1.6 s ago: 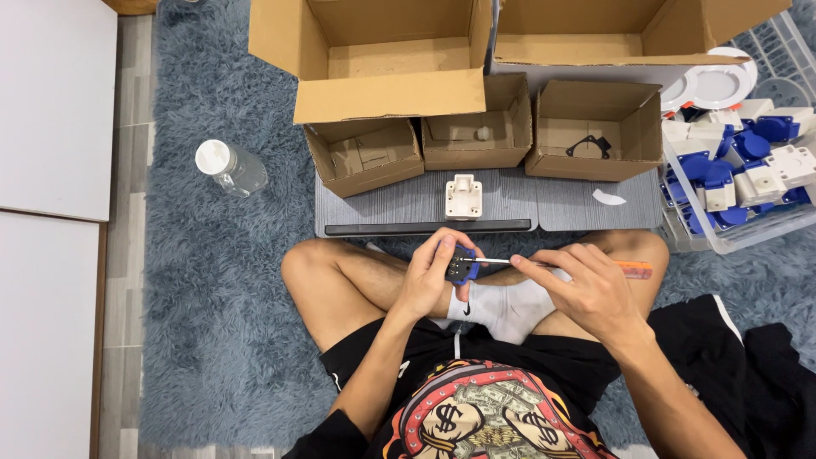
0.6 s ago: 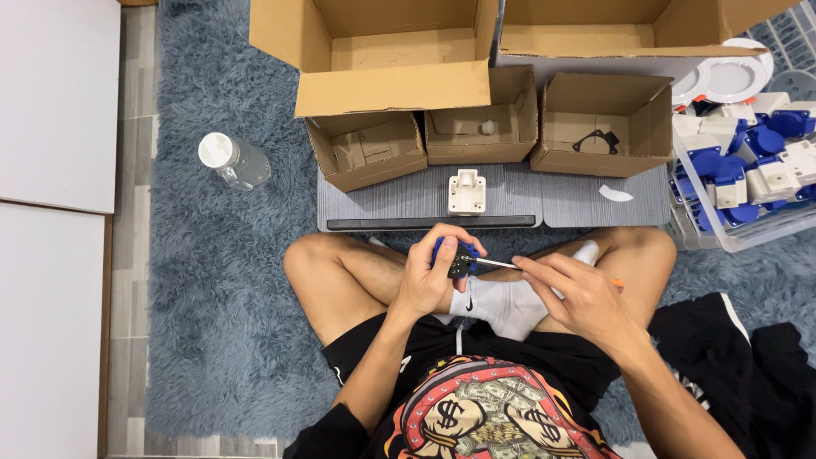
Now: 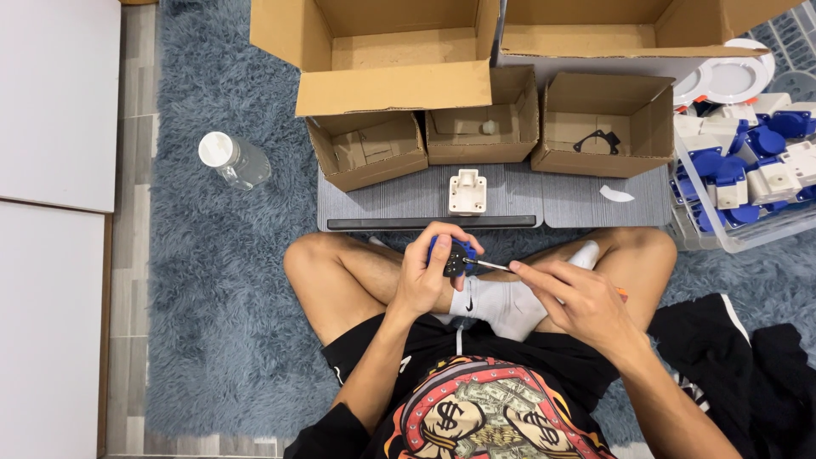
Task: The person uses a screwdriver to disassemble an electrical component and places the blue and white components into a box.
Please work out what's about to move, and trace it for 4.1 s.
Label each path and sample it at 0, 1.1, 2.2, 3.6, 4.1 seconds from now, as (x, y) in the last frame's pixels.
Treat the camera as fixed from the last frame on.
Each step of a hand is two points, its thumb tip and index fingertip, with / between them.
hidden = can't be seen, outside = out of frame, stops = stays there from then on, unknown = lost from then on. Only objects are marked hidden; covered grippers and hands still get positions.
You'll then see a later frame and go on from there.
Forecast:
right hand: (530, 279)/(510, 264) (523, 278)/(499, 272) (507, 282)/(492, 271) (505, 282)/(490, 269) (510, 280)/(497, 269)

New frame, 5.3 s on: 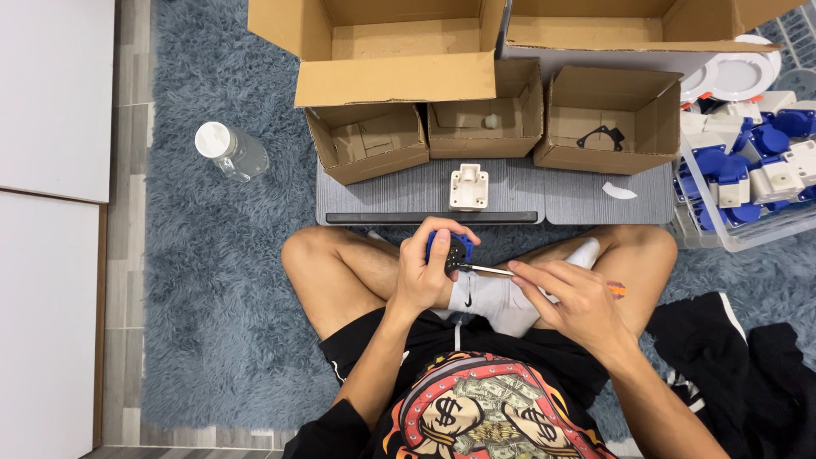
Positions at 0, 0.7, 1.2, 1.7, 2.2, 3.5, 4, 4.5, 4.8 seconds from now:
blue socket with flip lid and black back: (449, 251) (455, 252) (455, 253) (438, 244) (442, 248) (455, 258) (480, 257) (487, 261) (489, 267)
orange-handled screwdriver: (548, 279) (545, 284) (546, 284) (569, 262) (592, 218) (590, 213) stops
left hand: (443, 230)/(462, 234) (448, 230)/(466, 237) (449, 233)/(468, 238) (428, 236)/(441, 223) (457, 270)/(448, 222) (439, 256)/(462, 234) (462, 245)/(482, 233) (468, 248)/(491, 234) (459, 241)/(488, 230)
right hand: (517, 275)/(507, 266) (514, 282)/(503, 272) (515, 281)/(508, 271) (545, 260)/(538, 252) (580, 218)/(564, 209) (571, 218)/(562, 210) (493, 285)/(504, 245) (486, 282)/(499, 246) (485, 289)/(502, 248)

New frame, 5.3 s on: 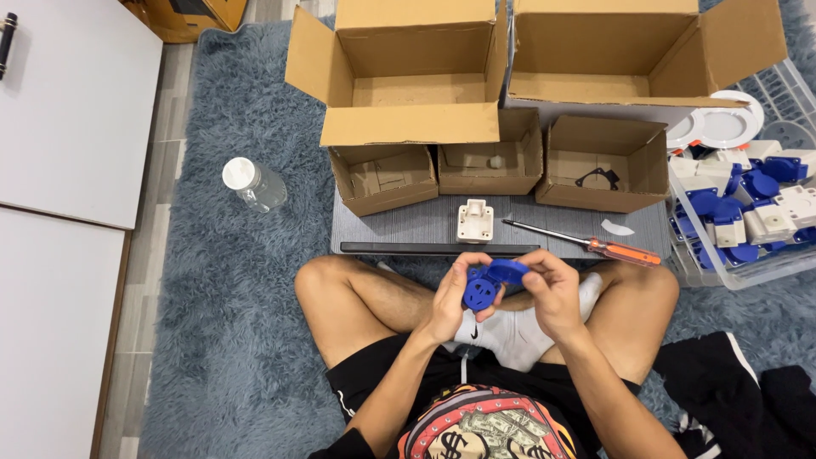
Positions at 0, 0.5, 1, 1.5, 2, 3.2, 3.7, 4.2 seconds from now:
left hand: (456, 262)/(494, 262) (450, 261)/(498, 265) (448, 268)/(492, 260) (484, 294)/(474, 245) (499, 302)/(481, 254) (489, 297)/(479, 256) (489, 298)/(477, 253) (487, 295)/(480, 265)
right hand: (525, 269)/(515, 269) (526, 260)/(516, 271) (472, 316)/(495, 271) (498, 295)/(503, 260) (499, 290)/(497, 257) (516, 285)/(509, 261) stops

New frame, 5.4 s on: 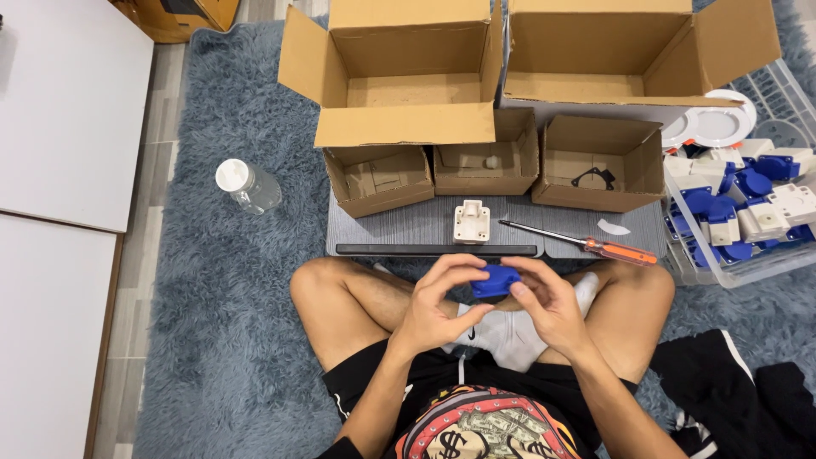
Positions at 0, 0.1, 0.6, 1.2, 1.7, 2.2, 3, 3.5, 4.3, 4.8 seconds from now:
blue socket with flip lid and black back: (495, 282) (492, 281) (490, 288) (427, 157) (378, 95) stops
white plastic socket housing: (472, 222) (472, 222) (472, 222) (472, 222) (472, 222) (472, 222) (472, 222) (470, 233) (479, 266) (484, 266)
left hand: (492, 305)/(488, 269) (492, 305)/(481, 259) (487, 300)/(474, 260) (420, 168)/(417, 133) (366, 80)/(363, 67) (335, 214)/(313, 201) (343, 236)/(322, 217) (382, 254)/(361, 239) (485, 293)/(458, 238) (485, 292)/(462, 240)
right hand: (514, 285)/(508, 257) (509, 291)/(508, 260) (505, 298)/(504, 275) (527, 266)/(525, 252) (539, 261)/(536, 253) (618, 246)/(617, 250) (493, 250)/(504, 230) (459, 251)/(479, 205) (498, 291)/(498, 236) (497, 287)/(499, 237)

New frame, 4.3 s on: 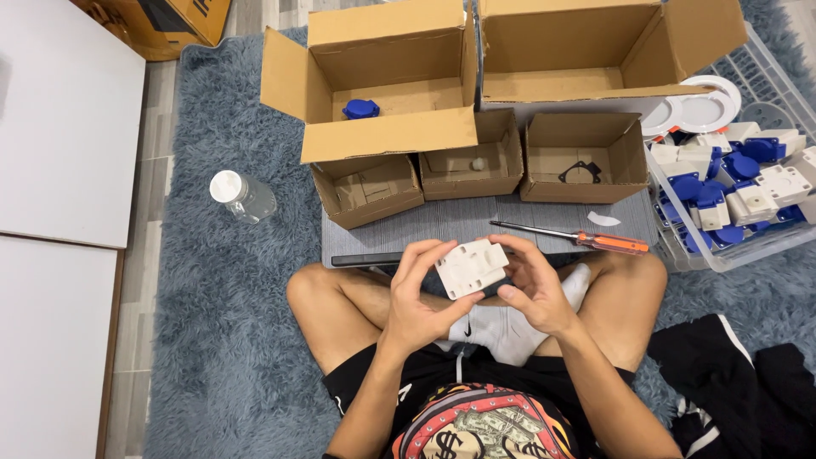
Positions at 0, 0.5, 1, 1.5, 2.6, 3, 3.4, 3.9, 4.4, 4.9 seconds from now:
white plastic socket housing: (472, 268) (476, 268) (481, 263) (473, 267) (475, 280) (480, 275) (477, 280) (485, 285) stops
left hand: (481, 294)/(452, 241) (481, 293)/(455, 242) (465, 283)/(450, 233) (477, 293)/(446, 235) (482, 315)/(463, 252) (481, 312)/(462, 245) (472, 302)/(462, 249) (485, 322)/(465, 252) (473, 303)/(455, 248) (483, 315)/(463, 257)
right hand: (495, 291)/(493, 237) (494, 287)/(494, 237) (490, 297)/(503, 235) (478, 311)/(493, 244) (496, 308)/(496, 237) (491, 300)/(498, 244) (486, 311)/(495, 249) (492, 307)/(495, 248) (495, 309)/(497, 245) (503, 301)/(498, 249)

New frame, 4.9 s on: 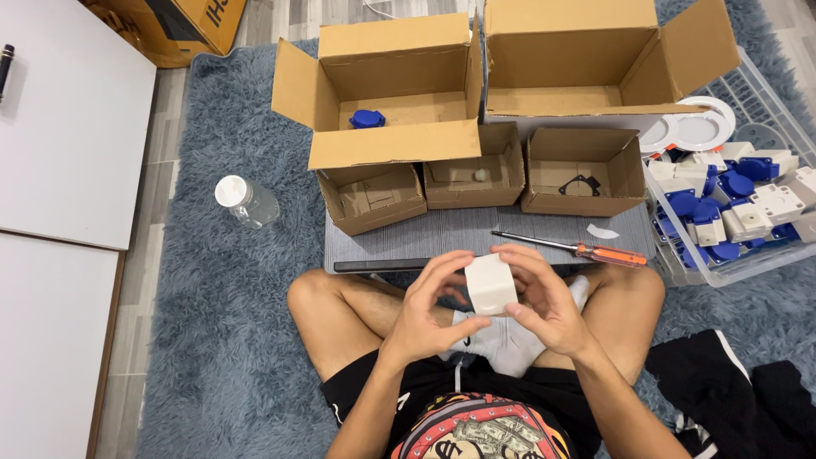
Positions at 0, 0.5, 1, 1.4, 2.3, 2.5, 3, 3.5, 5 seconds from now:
white plastic socket housing: (491, 284) (493, 269) (630, 55) (575, 86) stops
left hand: (488, 318)/(470, 260) (482, 298)/(469, 256) (467, 272)/(456, 238) (452, 235)/(443, 206) (407, 150)/(411, 140) (422, 180)/(416, 162) (438, 213)/(436, 198) (432, 217)/(431, 194) (445, 263)/(436, 244)
right hand: (507, 306)/(503, 254) (506, 288)/(513, 223) (628, 75)/(636, 16) (523, 117)/(531, 76) (518, 121)/(519, 113) (545, 139)/(547, 125) (512, 204)/(527, 188) (535, 213)/(548, 190) (731, 217)/(769, 205)

